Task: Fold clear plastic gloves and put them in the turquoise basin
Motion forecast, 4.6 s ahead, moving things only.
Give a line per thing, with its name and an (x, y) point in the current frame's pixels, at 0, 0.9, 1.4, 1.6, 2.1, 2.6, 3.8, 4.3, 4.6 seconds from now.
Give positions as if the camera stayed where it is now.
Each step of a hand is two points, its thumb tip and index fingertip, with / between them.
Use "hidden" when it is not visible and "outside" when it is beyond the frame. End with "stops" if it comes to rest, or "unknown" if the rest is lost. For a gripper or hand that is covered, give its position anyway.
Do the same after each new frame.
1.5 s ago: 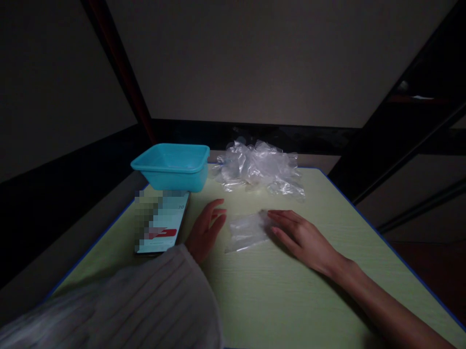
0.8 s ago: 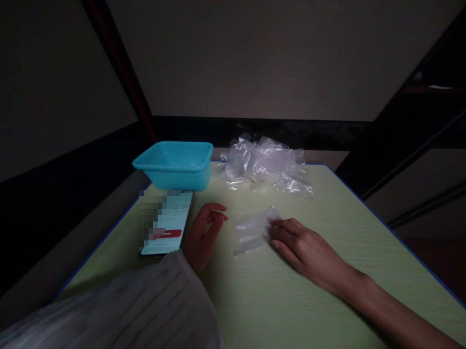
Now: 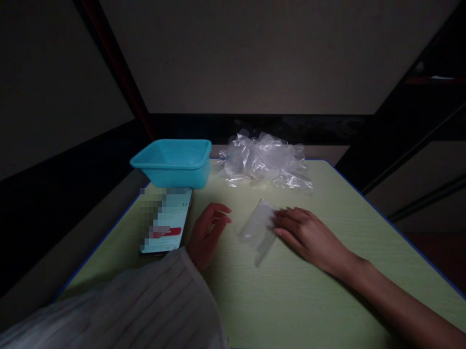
clear plastic glove: (259, 231) (265, 243) (265, 243) (264, 244) (264, 240) (264, 234) (260, 226) (261, 237) (261, 232)
left hand: (227, 216)/(229, 214) (244, 230)/(253, 213) (244, 230)/(253, 214) (244, 231)/(253, 212) (249, 217)/(242, 200) (260, 232)/(258, 236) (250, 225)/(251, 223) (248, 223)/(252, 220) (245, 217)/(247, 210)
right hand: (275, 231)/(270, 226) (276, 213)/(277, 214) (274, 215)/(276, 216) (274, 215)/(276, 216) (274, 208)/(283, 203) (279, 202)/(288, 197) (269, 224)/(268, 221) (273, 226)/(270, 224) (276, 220)/(271, 222)

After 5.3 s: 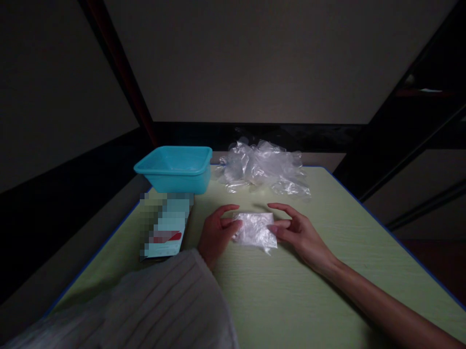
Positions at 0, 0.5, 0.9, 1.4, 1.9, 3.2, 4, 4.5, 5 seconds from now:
clear plastic glove: (256, 231) (259, 229) (267, 241) (270, 259) (268, 262) (259, 235) stops
left hand: (245, 222)/(240, 209) (253, 231)/(244, 202) (263, 254)/(253, 217) (258, 255)/(260, 236) (260, 255)/(266, 248) (251, 237)/(254, 220) (207, 220)/(202, 200) (175, 181)/(171, 178) (175, 180)/(174, 175)
right hand: (270, 227)/(266, 206) (272, 223)/(272, 203) (276, 222)/(277, 199) (267, 235)/(262, 210) (266, 242)/(259, 215) (265, 237)/(255, 215) stops

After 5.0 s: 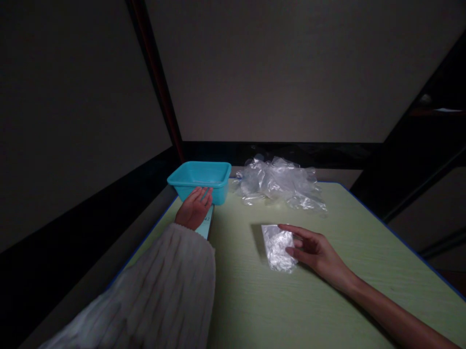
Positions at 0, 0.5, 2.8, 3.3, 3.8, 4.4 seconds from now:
clear plastic glove: (279, 247) (279, 249) (288, 251) (280, 257) stops
turquoise plastic basin: (201, 182) (201, 183) hidden hidden hidden (320, 267)
right hand: (283, 249)/(274, 227) (283, 249)/(273, 230) (312, 236)/(278, 202) (309, 264)/(284, 240) (338, 289)/(315, 296) (325, 282)/(304, 283)

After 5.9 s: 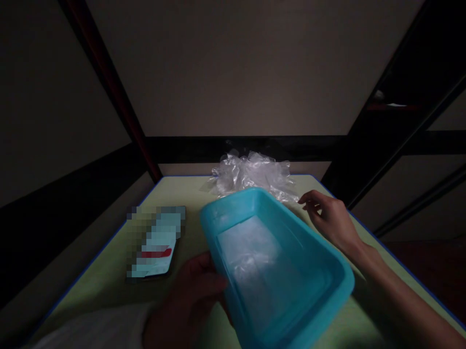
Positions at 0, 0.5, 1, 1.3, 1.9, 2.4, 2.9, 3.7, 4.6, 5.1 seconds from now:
clear plastic glove: (249, 254) (185, 170) hidden hidden hidden hidden hidden hidden hidden hidden
turquoise plastic basin: (273, 267) (171, 166) (172, 182) stops
clear plastic glove: hidden hidden hidden hidden (269, 183) (269, 191) (268, 217) (255, 240) (247, 267) (250, 295)
left hand: (235, 280)/(240, 273) (173, 183)/(166, 187) (177, 187)/(170, 193) (177, 188)/(176, 190) (247, 290)/(236, 297) (249, 256)/(244, 253) (237, 238)/(234, 226) (226, 244)/(222, 228) (214, 220)/(211, 226) (230, 235)/(227, 240)
right hand: (309, 208)/(299, 205) (300, 212)/(291, 212) (297, 217)/(287, 217) (294, 217)/(284, 217) (263, 208)/(262, 186) (265, 224)/(257, 196) (252, 263)/(235, 245) (271, 242)/(258, 232) unknown

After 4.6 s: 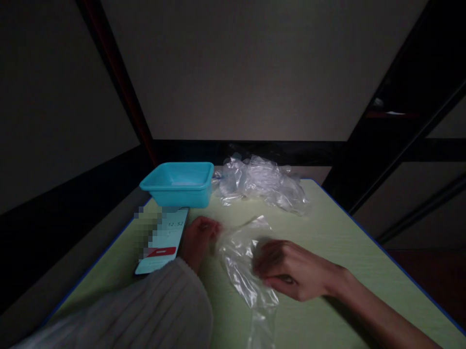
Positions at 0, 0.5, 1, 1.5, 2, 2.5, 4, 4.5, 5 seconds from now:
clear plastic glove: (249, 267) (252, 292) (264, 263) (259, 259) (257, 265) (259, 264) (260, 269) (259, 268) (255, 269)
left hand: (218, 221)/(215, 226) (234, 234)/(230, 239) (221, 217)/(241, 237) (210, 210)/(224, 223) (230, 254)/(239, 258) (248, 283)/(251, 284) (246, 283)/(251, 246) (233, 315)/(237, 246) (229, 266)/(235, 240)

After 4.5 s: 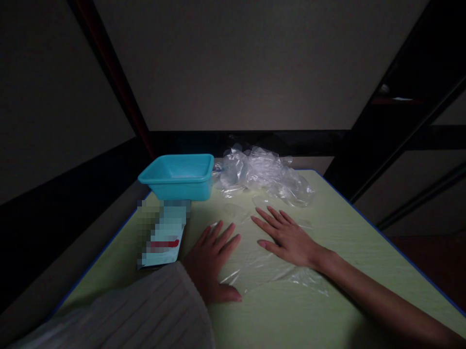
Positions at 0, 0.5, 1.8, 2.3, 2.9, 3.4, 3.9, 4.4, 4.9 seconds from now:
clear plastic glove: (262, 258) (259, 259) (260, 259) (261, 259) (263, 261) (262, 264) stops
left hand: (239, 303)/(240, 237) (233, 257)/(238, 231) (235, 253)/(236, 226) (235, 251)/(233, 230) (252, 301)/(258, 256) (251, 297)/(257, 256) (251, 293)/(256, 256) (238, 258)/(243, 235) (242, 271)/(251, 240)
right hand: (258, 244)/(252, 219) (259, 250)/(249, 223) (265, 217)/(261, 211) (261, 222)/(255, 212) (255, 228)/(249, 216) (265, 236)/(254, 229) (270, 233)/(259, 224) (265, 249)/(254, 219) (266, 253)/(257, 215)

